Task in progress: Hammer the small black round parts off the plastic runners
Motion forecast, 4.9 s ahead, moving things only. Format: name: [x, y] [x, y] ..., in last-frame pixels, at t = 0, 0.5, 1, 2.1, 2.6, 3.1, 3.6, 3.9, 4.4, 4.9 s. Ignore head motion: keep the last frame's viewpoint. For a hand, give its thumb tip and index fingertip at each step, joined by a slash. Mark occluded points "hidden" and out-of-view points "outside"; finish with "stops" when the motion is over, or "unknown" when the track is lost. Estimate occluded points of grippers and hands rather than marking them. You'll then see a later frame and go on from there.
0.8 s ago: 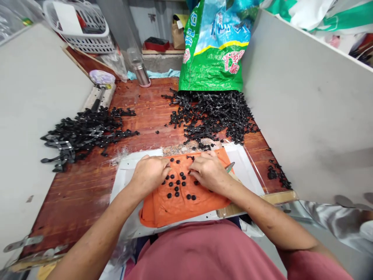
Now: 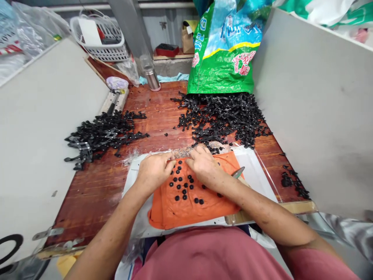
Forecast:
left hand: [173, 161]/[173, 163] [180, 167]/[178, 170] [196, 160]/[195, 161] [189, 164]/[188, 165] [200, 173]/[197, 178] [189, 168]/[185, 175] [184, 184]/[180, 190] [184, 182]/[179, 189] [194, 197]/[192, 201] [169, 213]/[166, 213]
right hand: [189, 164]/[189, 165] [182, 163]/[182, 165] [214, 168]/[211, 169] [206, 166]/[205, 170] [208, 181]/[210, 185] [203, 176]/[205, 182] [193, 178]/[195, 183] [196, 176]/[198, 181] [200, 193]/[202, 197] [211, 182]/[208, 181]

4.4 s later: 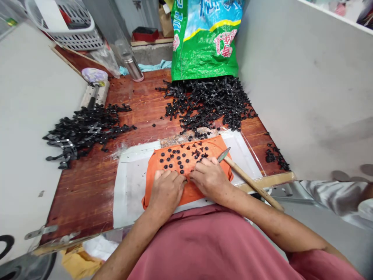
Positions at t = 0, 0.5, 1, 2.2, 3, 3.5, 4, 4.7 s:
left hand: [185, 180]/[184, 184] [162, 197]/[159, 198] [167, 184]/[166, 186] [162, 171]/[164, 173] [189, 159]/[190, 160] [189, 157]/[188, 162] [192, 158]/[188, 163] [196, 164]/[194, 168]
right hand: [190, 176]/[193, 180] [200, 165]/[198, 165] [195, 170]/[194, 171] [187, 169]/[188, 173] [204, 160]/[203, 159] [198, 163]/[201, 168] [213, 174]/[210, 174] [208, 176]/[204, 178]

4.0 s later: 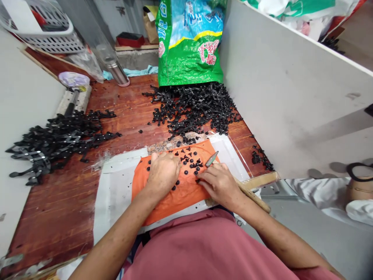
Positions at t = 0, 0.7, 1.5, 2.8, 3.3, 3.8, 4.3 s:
left hand: [180, 163]/[177, 169] [185, 170]/[183, 174] [184, 167]/[182, 170] [192, 171]/[189, 180] [197, 163]/[194, 169] [177, 158]/[177, 162] [180, 163]/[178, 168]
right hand: [201, 179]/[199, 179] [196, 181]/[194, 184] [198, 179]/[195, 181] [202, 169]/[202, 173] [206, 157]/[203, 160] [199, 163]/[199, 166] [193, 158]/[195, 163]

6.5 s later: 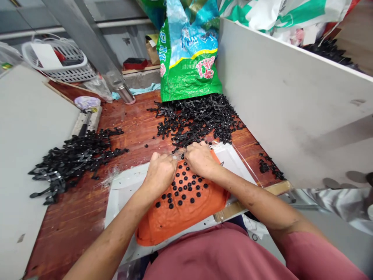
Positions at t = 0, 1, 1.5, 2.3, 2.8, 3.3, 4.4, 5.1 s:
wooden-handled hammer: [240, 188] [240, 188] [240, 188] [240, 188] [240, 188] [240, 188] [240, 188] [247, 182]
black plastic runner: hidden hidden hidden [183, 138] [178, 177] [158, 265] [146, 228] [152, 224]
left hand: [176, 165]/[173, 171] [189, 161]/[188, 167] [183, 163]/[184, 166] [170, 199]/[174, 202] [154, 218]/[151, 193] [158, 261]/[167, 231] [146, 220]/[150, 228] [149, 214]/[152, 224]
right hand: [186, 159]/[189, 162] [195, 164]/[197, 167] [199, 167]/[202, 169] [190, 135]/[186, 137] [183, 190]/[184, 184] outside/[170, 279] [218, 212]/[210, 201] [240, 188]/[246, 187]

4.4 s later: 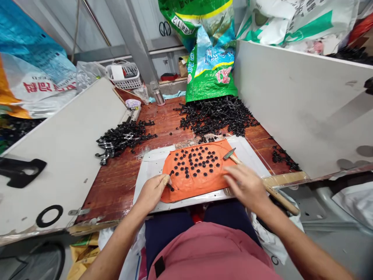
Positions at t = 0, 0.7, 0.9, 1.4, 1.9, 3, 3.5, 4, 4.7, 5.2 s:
wooden-handled hammer: [254, 176] [259, 169] [243, 171] [203, 171] [202, 175] [217, 196] [210, 171] [203, 170] [187, 182] [191, 177]
black plastic runner: [168, 184] [172, 185] [172, 184] [171, 183] [172, 183] [168, 165] [168, 166] [167, 166] [176, 184] [181, 186]
left hand: [169, 176]/[171, 186] [171, 175]/[171, 187] [172, 175]/[169, 187] [172, 175]/[168, 188] [172, 176]/[169, 188] [170, 167]/[171, 171] [169, 169]/[171, 171] [170, 168]/[172, 171] [169, 169]/[168, 163] [175, 191]/[184, 178]
right hand: [227, 178]/[221, 170] [250, 171]/[257, 171] [240, 174]/[235, 170] [202, 174]/[192, 163] [202, 178]/[190, 166] [211, 197]/[200, 186] [206, 173]/[197, 162] [198, 170]/[189, 158] [181, 186]/[182, 189] [182, 181]/[182, 183]

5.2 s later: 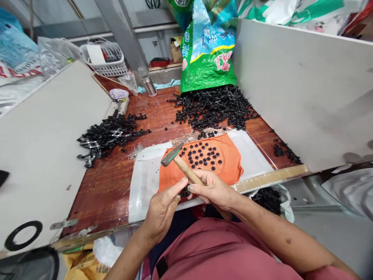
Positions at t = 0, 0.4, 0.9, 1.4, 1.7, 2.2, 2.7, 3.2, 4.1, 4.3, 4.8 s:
wooden-handled hammer: [195, 180] [202, 177] [202, 179] [211, 177] [229, 195] [229, 196] [216, 169] [212, 170] [254, 160] stops
black plastic runner: [185, 191] [188, 186] [186, 197] [178, 182] [179, 175] [179, 176] [180, 176] [179, 177] hidden hidden hidden
left hand: [178, 196]/[187, 181] [185, 187]/[192, 181] [188, 199]/[187, 188] [172, 169]/[172, 175] [174, 164]/[174, 169] stops
right hand: [187, 188]/[186, 187] [191, 181]/[191, 179] [186, 186]/[192, 186] [205, 180]/[200, 180] [223, 195]/[216, 190] [222, 196]/[214, 188] [209, 170]/[200, 158] [206, 171]/[197, 159] [253, 158]/[246, 151] unknown

